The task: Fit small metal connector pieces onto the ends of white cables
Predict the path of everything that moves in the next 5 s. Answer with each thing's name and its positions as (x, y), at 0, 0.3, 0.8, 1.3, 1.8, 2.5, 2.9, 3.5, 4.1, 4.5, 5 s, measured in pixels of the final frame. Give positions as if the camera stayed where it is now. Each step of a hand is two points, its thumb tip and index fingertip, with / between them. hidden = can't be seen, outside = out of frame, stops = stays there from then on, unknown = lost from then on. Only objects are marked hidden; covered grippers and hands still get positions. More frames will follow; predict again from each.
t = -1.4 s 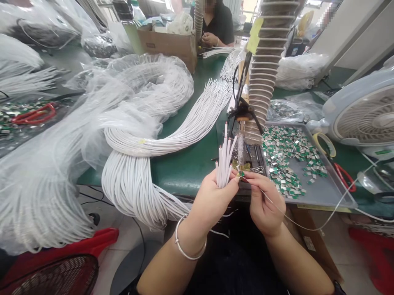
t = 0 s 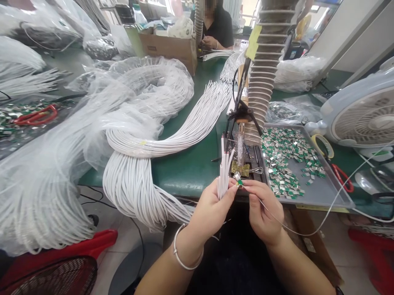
bunch of white cables: (223, 178) (216, 184) (215, 188) (216, 183) (220, 180) (220, 179) (221, 177) (223, 173) stops
thin solder wire: (302, 235) (319, 252) (334, 230) (333, 242) (307, 238) (300, 226) (306, 246) (300, 231) (298, 233) (299, 236) (299, 232)
small green and metal connector: (239, 181) (257, 200) hidden hidden hidden hidden hidden hidden hidden hidden hidden
small green and metal connector: hidden hidden (271, 170) (278, 168) (247, 186) (239, 182) (239, 179) (242, 176) stops
left hand: (237, 185)/(238, 188) (232, 187)/(236, 195) (229, 190)/(233, 190) (231, 187)/(229, 188) (235, 185)/(234, 188) (238, 183)/(237, 183) (237, 182)/(236, 182) (239, 179)/(237, 179) (239, 178)/(239, 179) (239, 179)/(240, 178) (242, 180)/(237, 180)
right hand: (251, 195)/(244, 190) (269, 198)/(261, 191) (272, 172)/(269, 171) (281, 173)/(276, 169) (252, 189)/(250, 188) (246, 185)/(242, 186) (256, 192)/(253, 180) (251, 188)/(243, 184) stops

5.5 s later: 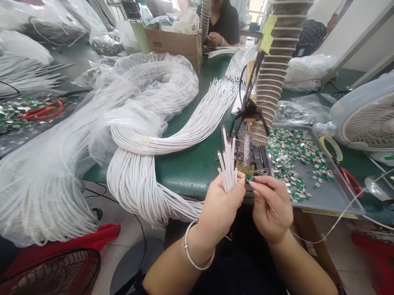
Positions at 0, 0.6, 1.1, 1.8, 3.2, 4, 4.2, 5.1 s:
bunch of white cables: (228, 171) (228, 177) (228, 180) (231, 174) (231, 171) (220, 188) stops
thin solder wire: (309, 242) (312, 243) (310, 239) (312, 233) (308, 234) (347, 251) (363, 243) (350, 249)
small green and metal connector: (249, 176) (247, 184) (245, 186) (244, 177) (244, 174) hidden hidden hidden
left hand: (247, 179)/(244, 179) (243, 185)/(242, 186) (242, 189)/(244, 192) (243, 185)/(243, 187) (244, 182)/(243, 182) (238, 191)/(240, 200) (233, 190)/(235, 191) (237, 188)/(231, 190)
right hand: (257, 190)/(248, 183) (260, 191)/(251, 183) (253, 189)/(247, 189) (257, 190)/(252, 185) (254, 187)/(248, 183) (289, 197)/(277, 188) (293, 181)/(288, 179) (284, 181)/(279, 181)

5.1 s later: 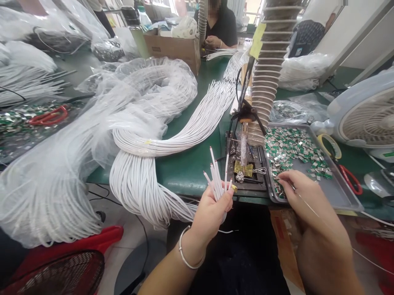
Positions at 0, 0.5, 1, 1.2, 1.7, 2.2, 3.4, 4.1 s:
bunch of white cables: (218, 186) (219, 186) (221, 185) (224, 184) (229, 185) (229, 180) (230, 175) (230, 176)
thin solder wire: (348, 245) (324, 238) (310, 243) (307, 245) (308, 250) (321, 265) (307, 243) (307, 244)
small green and metal connector: (276, 179) (258, 182) (246, 184) (244, 185) (244, 186) (244, 183) (246, 176) (246, 177)
left hand: (236, 187)/(230, 189) (233, 185)/(237, 190) (238, 185)/(239, 191) (240, 185)/(239, 189) (242, 189)/(242, 190) (243, 184)/(241, 183) (242, 179)/(243, 176) (241, 180)/(243, 178)
right hand: (282, 180)/(278, 180) (265, 185)/(259, 182) (253, 187)/(249, 184) (251, 187)/(246, 183) (250, 189)/(246, 186) (260, 198)/(255, 186) (254, 190)/(246, 182) (254, 192)/(246, 184)

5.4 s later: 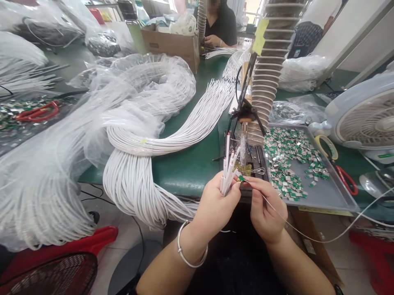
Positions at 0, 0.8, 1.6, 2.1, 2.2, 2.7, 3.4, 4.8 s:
bunch of white cables: (227, 177) (229, 172) (227, 177) (228, 173) (228, 173) (229, 177) (219, 188) (215, 193)
thin solder wire: (307, 238) (306, 240) (304, 238) (304, 237) (304, 236) (304, 234) (344, 251) (330, 249)
small green and metal connector: (240, 177) (242, 173) (240, 177) (240, 173) (240, 173) (241, 177) (262, 201) (262, 201)
left hand: (239, 184)/(239, 188) (239, 180)/(240, 184) (238, 182)/(239, 186) (238, 179)/(239, 183) (238, 179)/(239, 183) (238, 182)/(240, 186) (233, 189)/(238, 197) (230, 196)/(231, 200)
right hand: (254, 192)/(247, 185) (253, 188)/(245, 183) (252, 191)/(243, 186) (251, 186)/(243, 181) (251, 186)/(244, 181) (253, 191)/(244, 185) (288, 189)/(279, 182) (277, 198)/(274, 195)

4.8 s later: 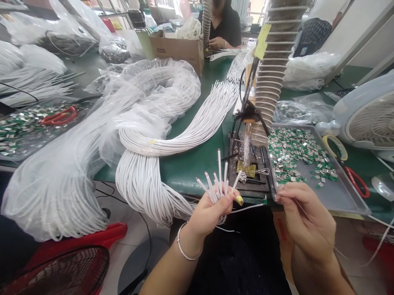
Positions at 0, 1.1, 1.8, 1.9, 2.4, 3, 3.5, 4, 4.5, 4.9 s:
bunch of white cables: (219, 192) (226, 189) (227, 186) (227, 186) (227, 187) (226, 181) (227, 176) stops
thin solder wire: (336, 250) (318, 249) (311, 242) (311, 242) (310, 242) (324, 272) (309, 242) stops
small green and metal connector: (276, 195) (253, 192) (247, 186) (247, 186) (247, 187) (245, 183) (247, 179) stops
left hand: (234, 195)/(235, 200) (244, 194)/(241, 197) (245, 186)/(244, 188) (245, 186)/(244, 188) (245, 188)/(242, 194) (241, 184)/(242, 185) (246, 180)/(242, 182) (248, 177)/(243, 178) stops
right hand: (281, 198)/(278, 195) (261, 195)/(256, 192) (252, 189)/(249, 187) (252, 188)/(250, 188) (250, 188)/(248, 189) (262, 198)/(261, 182) (257, 194)/(249, 187) (256, 190)/(248, 183) stops

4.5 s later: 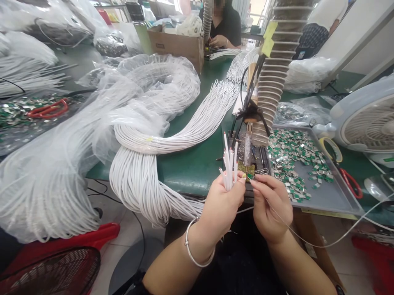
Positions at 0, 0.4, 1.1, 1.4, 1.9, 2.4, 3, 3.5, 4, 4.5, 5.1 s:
bunch of white cables: (230, 173) (228, 174) (229, 172) (228, 174) (228, 182) (229, 179) (230, 171) (229, 170) (229, 170) (233, 189) (222, 188)
thin solder wire: (310, 243) (309, 243) (309, 243) (309, 241) (314, 242) (315, 253) (310, 237) (310, 239) (310, 240) (311, 242) (351, 252)
small green and metal connector: (250, 175) (249, 177) (250, 175) (248, 177) (247, 188) (245, 182) (246, 175) (246, 173) (246, 173) (249, 191) (260, 211)
left hand: (249, 177)/(243, 179) (250, 178)/(243, 180) (245, 177)/(242, 178) (244, 179)/(242, 179) (245, 189)/(242, 193) (244, 189)/(242, 196) (244, 182)/(242, 187) (244, 180)/(242, 184) (244, 180)/(242, 184) (246, 193)/(248, 203) (238, 195)/(236, 198)
right hand: (257, 190)/(249, 183) (256, 191)/(249, 183) (255, 189)/(248, 181) (256, 191)/(249, 183) (254, 190)/(249, 188) (255, 193)/(250, 180) (254, 190)/(250, 185) (256, 188)/(249, 183) (255, 187)/(249, 183) (256, 196)/(248, 190) (288, 187)/(280, 182)

